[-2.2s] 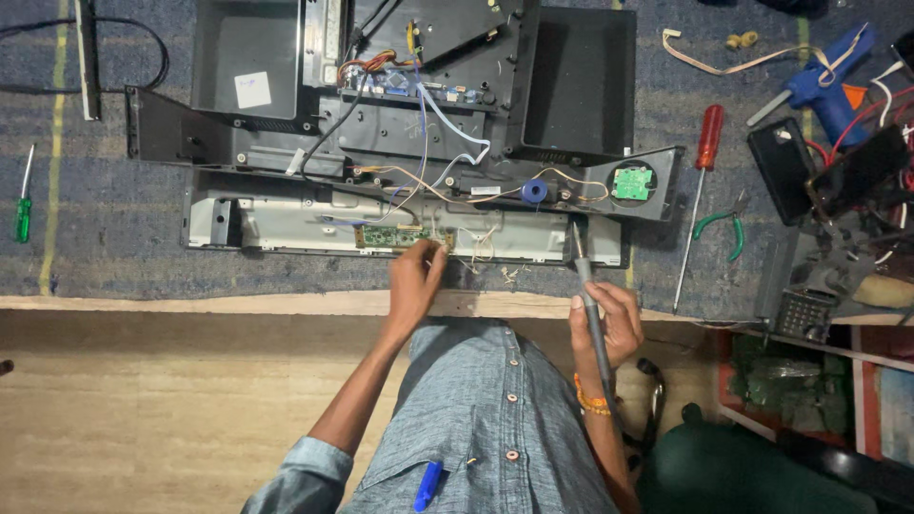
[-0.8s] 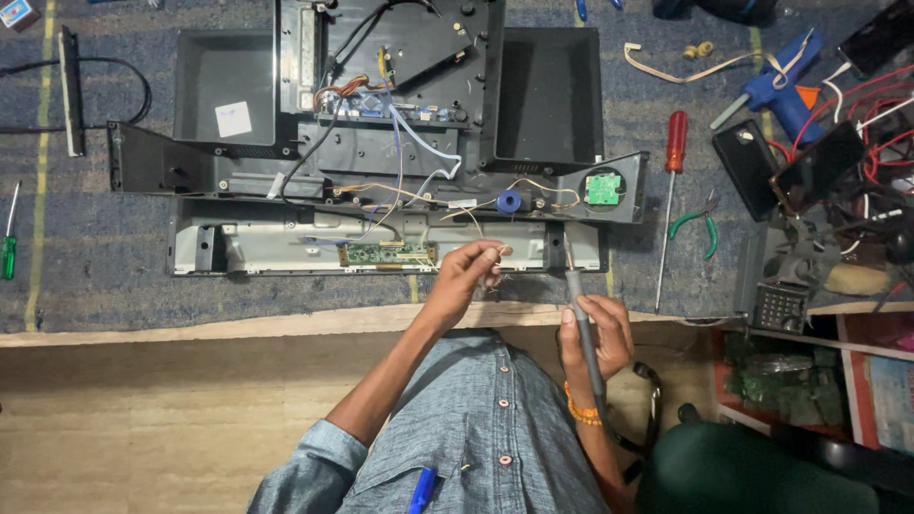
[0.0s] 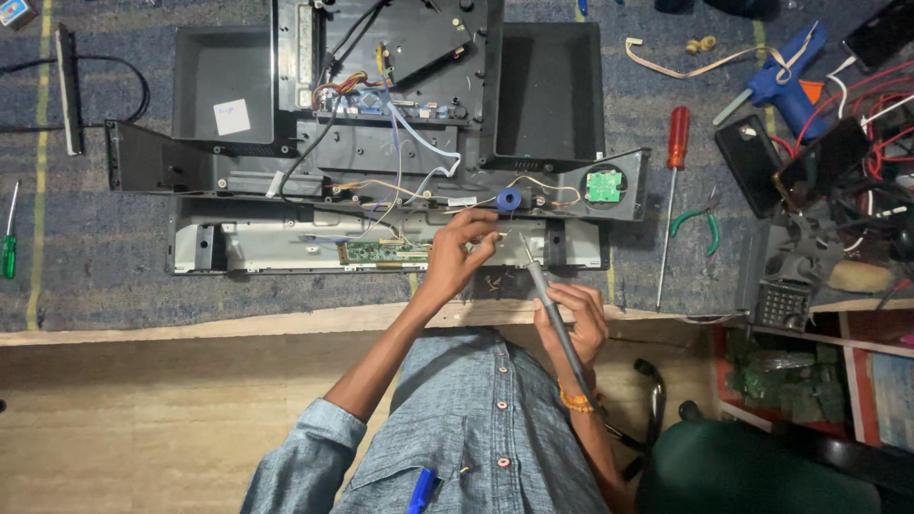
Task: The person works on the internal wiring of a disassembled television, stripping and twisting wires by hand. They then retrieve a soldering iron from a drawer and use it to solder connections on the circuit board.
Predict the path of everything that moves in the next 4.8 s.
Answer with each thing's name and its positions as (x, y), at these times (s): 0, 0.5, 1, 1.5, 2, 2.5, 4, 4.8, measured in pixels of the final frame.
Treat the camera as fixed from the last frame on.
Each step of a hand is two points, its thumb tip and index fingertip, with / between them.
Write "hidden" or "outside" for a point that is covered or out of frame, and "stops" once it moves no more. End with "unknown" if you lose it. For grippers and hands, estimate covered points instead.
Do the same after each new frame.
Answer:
grey soldering iron: (553, 310) (549, 308) (549, 309) (548, 311) (547, 309) (547, 310) (584, 321) (576, 322)
left hand: (493, 241)/(495, 232) (497, 242)/(499, 234) (499, 245)/(499, 238) (497, 243)/(497, 238) (496, 243)/(499, 236) (496, 244)/(499, 237) (425, 255)/(412, 249) (486, 257)/(480, 247)
right hand: (539, 301)/(550, 291) (536, 302)/(544, 292) (537, 303)/(546, 292) (534, 304)/(542, 292) (535, 303)/(543, 291) (534, 305)/(542, 293) (572, 321)/(593, 316) (561, 314)/(580, 308)

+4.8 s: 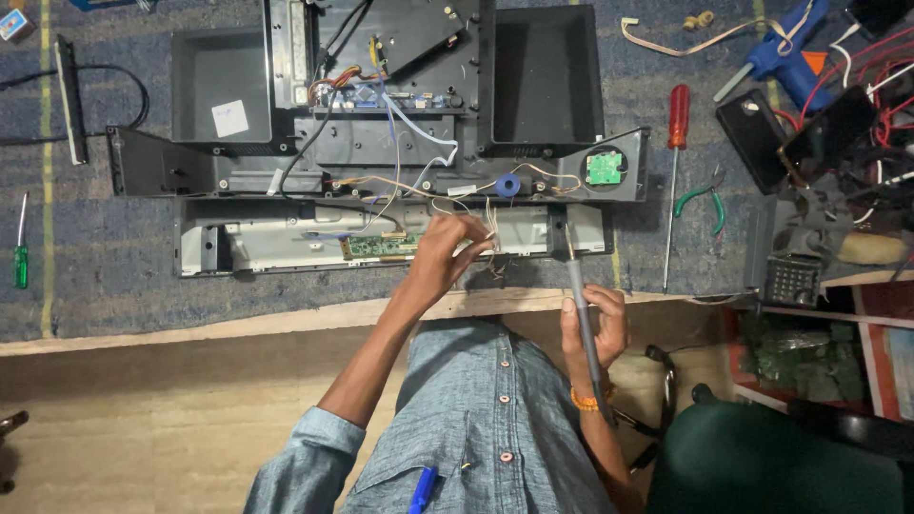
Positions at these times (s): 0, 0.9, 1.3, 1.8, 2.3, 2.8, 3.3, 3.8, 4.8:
grey soldering iron: (583, 307) (571, 306) (544, 300) (546, 297) stops
cream and orange twin wire: (488, 186) (486, 166) stops
left hand: (490, 246)/(483, 236) (489, 225)/(486, 207) (489, 225)/(485, 213) (493, 227)/(490, 215) stops
right hand: (568, 300)/(587, 293) (554, 294)/(572, 287) (529, 290)/(540, 278) stops

